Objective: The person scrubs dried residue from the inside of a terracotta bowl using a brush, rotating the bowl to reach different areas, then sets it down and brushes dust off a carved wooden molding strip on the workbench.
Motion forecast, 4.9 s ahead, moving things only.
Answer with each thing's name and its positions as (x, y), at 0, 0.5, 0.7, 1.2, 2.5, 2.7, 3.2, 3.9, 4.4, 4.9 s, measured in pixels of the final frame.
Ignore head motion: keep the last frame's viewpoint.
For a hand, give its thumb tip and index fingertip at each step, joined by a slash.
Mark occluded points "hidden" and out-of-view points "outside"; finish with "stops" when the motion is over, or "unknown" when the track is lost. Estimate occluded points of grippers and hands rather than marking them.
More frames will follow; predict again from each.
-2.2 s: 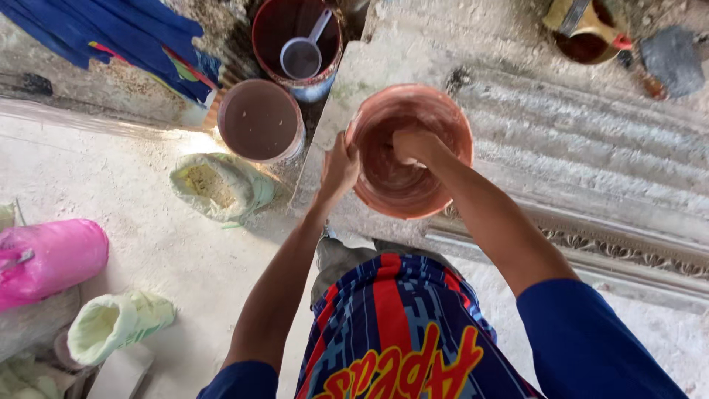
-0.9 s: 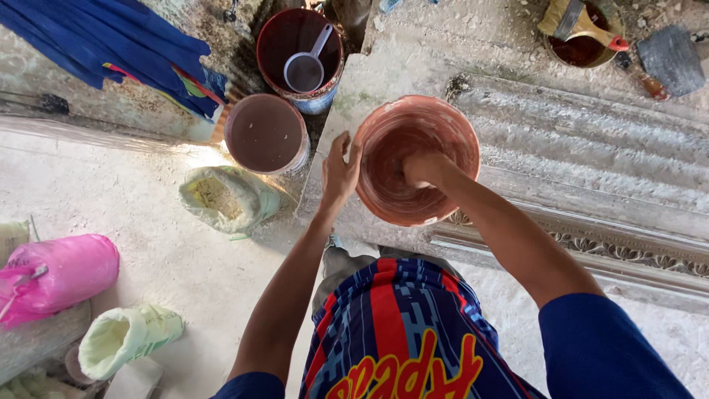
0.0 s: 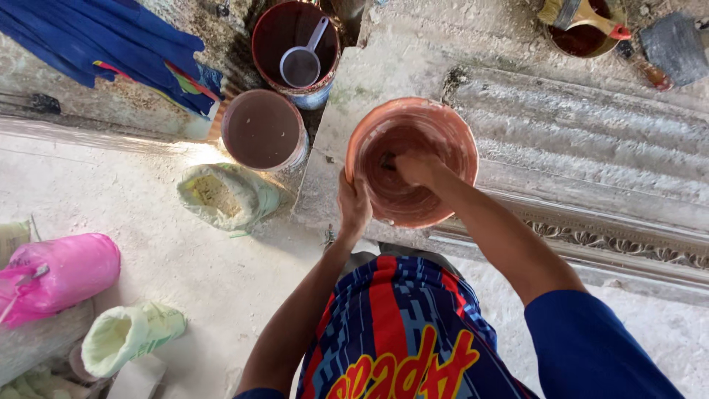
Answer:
terracotta-colored plastic bucket: (411, 162) (414, 158) (415, 160) (410, 163) (425, 172) (425, 174) (426, 176) (412, 180) (373, 160) (373, 162)
metal hand scraper: (390, 162) (388, 155) (387, 153) hidden (390, 165) (400, 195) (414, 184) (399, 173) (372, 169) (345, 166)
left hand: (359, 169)/(348, 160) (360, 153)/(346, 142) (365, 175)/(350, 163) (355, 160)/(341, 145) (369, 152)/(369, 141) (373, 151)/(373, 138) (372, 171)/(378, 160) (371, 161)/(381, 135) (393, 158)/(398, 131) (389, 147)/(396, 126)
right hand: (399, 168)/(399, 169) (413, 181)/(417, 180) (400, 171)/(394, 162) (416, 177)/(410, 176) (397, 180)/(397, 180) (407, 199)/(406, 200) (420, 195)/(414, 189) (390, 187)/(391, 170) (403, 152)/(405, 135) (351, 179)/(349, 158)

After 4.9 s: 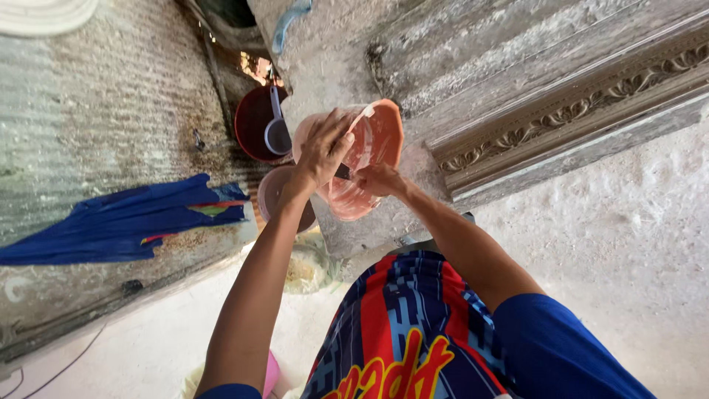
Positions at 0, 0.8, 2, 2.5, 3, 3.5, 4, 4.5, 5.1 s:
metal hand scraper: (349, 174) hidden (343, 194) (348, 204) (384, 142) (388, 136) (393, 129) (393, 127) (391, 140)
left hand: (351, 136)/(351, 114) (348, 147)/(345, 124) (344, 160)/(340, 137) (348, 168)/(344, 143) (360, 127)/(356, 106) (359, 131)/(354, 110) stops
right hand: (361, 181)/(349, 165) (368, 153)/(357, 131) (357, 196)/(348, 184) (355, 213)/(349, 201) (409, 155)/(389, 147) (408, 154)/(389, 137) (404, 146)/(390, 124) (404, 143)/(389, 124) (401, 148)/(384, 133)

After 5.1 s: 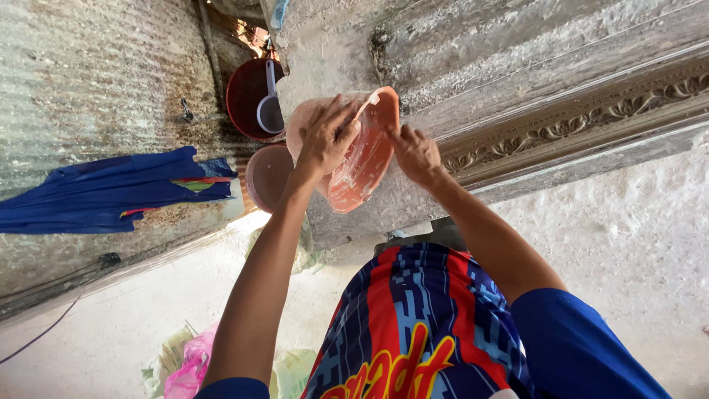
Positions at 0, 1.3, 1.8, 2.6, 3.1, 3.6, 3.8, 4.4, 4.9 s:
terracotta-colored plastic bucket: (345, 144) (341, 165) (340, 171) (335, 173) (328, 179) (327, 194) (325, 189) (330, 192) (332, 190)
metal hand scraper: (388, 131) (374, 206) (391, 198) (379, 182) (373, 152) (370, 221) (373, 165) (371, 169) (372, 179)
left hand: (359, 125)/(354, 102) (338, 192)/(333, 165) (342, 211)/(319, 185) (351, 216)/(324, 212) (336, 225)/(315, 217) (363, 236)/(359, 229) (346, 233)/(320, 227) (348, 243)/(320, 235) (349, 237)/(344, 229)
right hand: (397, 140)/(382, 122) (389, 213)/(387, 206) (410, 211)/(406, 200) (388, 192)/(394, 187) (388, 172)/(395, 166) (378, 222)/(385, 224) (388, 184)/(392, 177) (384, 184)/(395, 182) (384, 193)/(391, 189)

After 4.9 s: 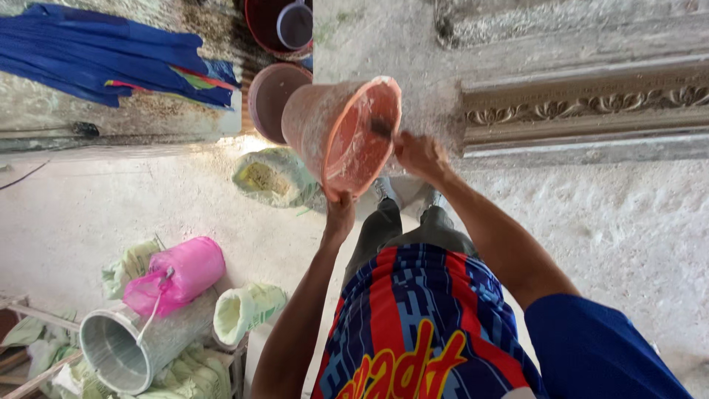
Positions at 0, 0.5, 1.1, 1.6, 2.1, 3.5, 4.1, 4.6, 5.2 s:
metal hand scraper: (387, 132) (382, 143) (392, 122) (353, 163) (330, 176) (342, 152) (349, 135) (355, 122) (366, 108)
left hand: (349, 185)/(344, 177) (338, 182)/(321, 179) (339, 174)/(307, 158) (335, 182)/(304, 160) (332, 183)/(300, 168) (329, 180)/(297, 158) (335, 185)/(303, 160) (328, 184)/(300, 158) (330, 179)/(301, 154)
right hand: (395, 149)/(402, 147) (388, 153)/(395, 154) (399, 143)/(387, 126) (377, 165)/(354, 149) (340, 183)/(340, 173) (356, 158)/(351, 145) (340, 170)/(339, 160) (351, 145)/(356, 131) (368, 126)/(362, 104)

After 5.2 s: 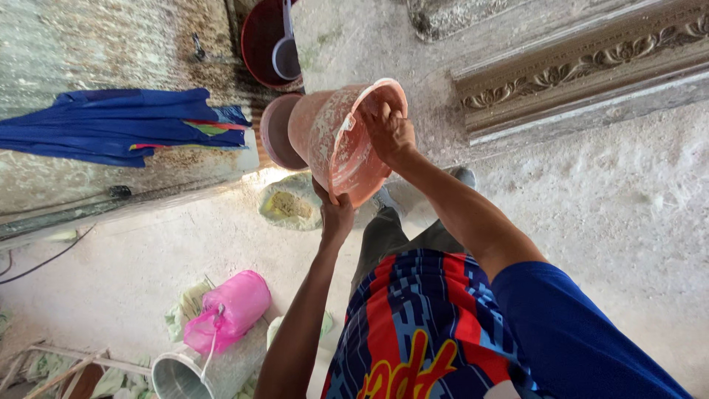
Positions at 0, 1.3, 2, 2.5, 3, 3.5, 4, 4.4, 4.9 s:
terracotta-colored plastic bucket: (348, 137) (352, 144) (347, 136) (349, 137) (349, 128) (351, 123) (348, 131) (348, 136) (215, 204)
metal hand scraper: (367, 113) hidden (367, 110) (376, 152) (366, 183) (395, 125) (394, 117) (369, 194) (269, 134)
left hand: (343, 190)/(310, 170) (338, 196)/(306, 174) (350, 191)/(315, 173) (353, 195)/(318, 180) (351, 186)/(314, 172) (352, 174)/(310, 158) (349, 188)/(314, 170) (344, 188)/(347, 181) (256, 240)/(221, 247)
right hand: (372, 131)/(362, 110) (375, 136)/(367, 116) (386, 133)/(370, 105) (389, 158)/(378, 140) (377, 185)/(369, 170) (406, 137)/(400, 115) (403, 146)/(400, 120) (381, 198)/(378, 190) (294, 159)/(277, 119)

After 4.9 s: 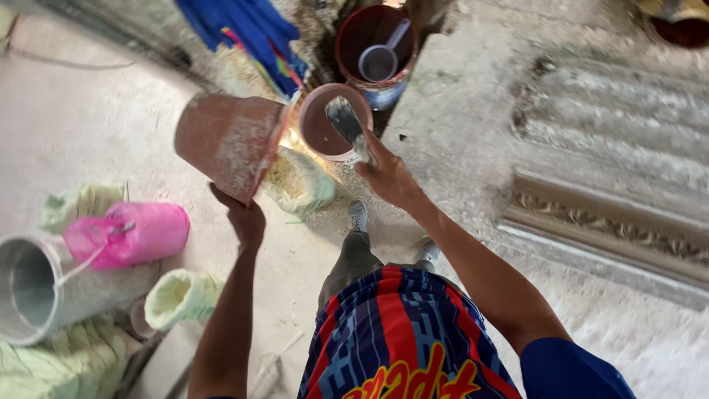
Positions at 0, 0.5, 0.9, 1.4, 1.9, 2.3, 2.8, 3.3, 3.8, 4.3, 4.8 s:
terracotta-colored plastic bucket: (235, 144) (165, 128) (191, 110) (405, 148) (427, 185) (423, 164) (418, 192) (392, 182) (394, 181) (397, 182) (405, 178)
metal hand scraper: (352, 132) (292, 86) (272, 121) (437, 147) (443, 182) (407, 202) (434, 203) (372, 211) (368, 217) (378, 225) (390, 224)
left hand: (247, 200)/(210, 185) (168, 177)/(132, 166) (192, 170)/(159, 153) (365, 180)/(359, 168) (392, 159)/(367, 146) (379, 177)/(376, 173) (370, 202)/(365, 171) (365, 218)/(343, 188) (366, 214)/(342, 187) (371, 212)/(347, 185) (372, 209)/(355, 174)
right hand: (356, 164)/(367, 126) (286, 127)/(303, 97) (283, 144)/(294, 108) (449, 175)/(453, 154) (442, 211)/(444, 205) (406, 214)/(415, 195) (432, 229)/(442, 204) (383, 229)/(374, 214) (381, 238)/(379, 214) (389, 240)/(380, 231) (421, 229)/(415, 212)

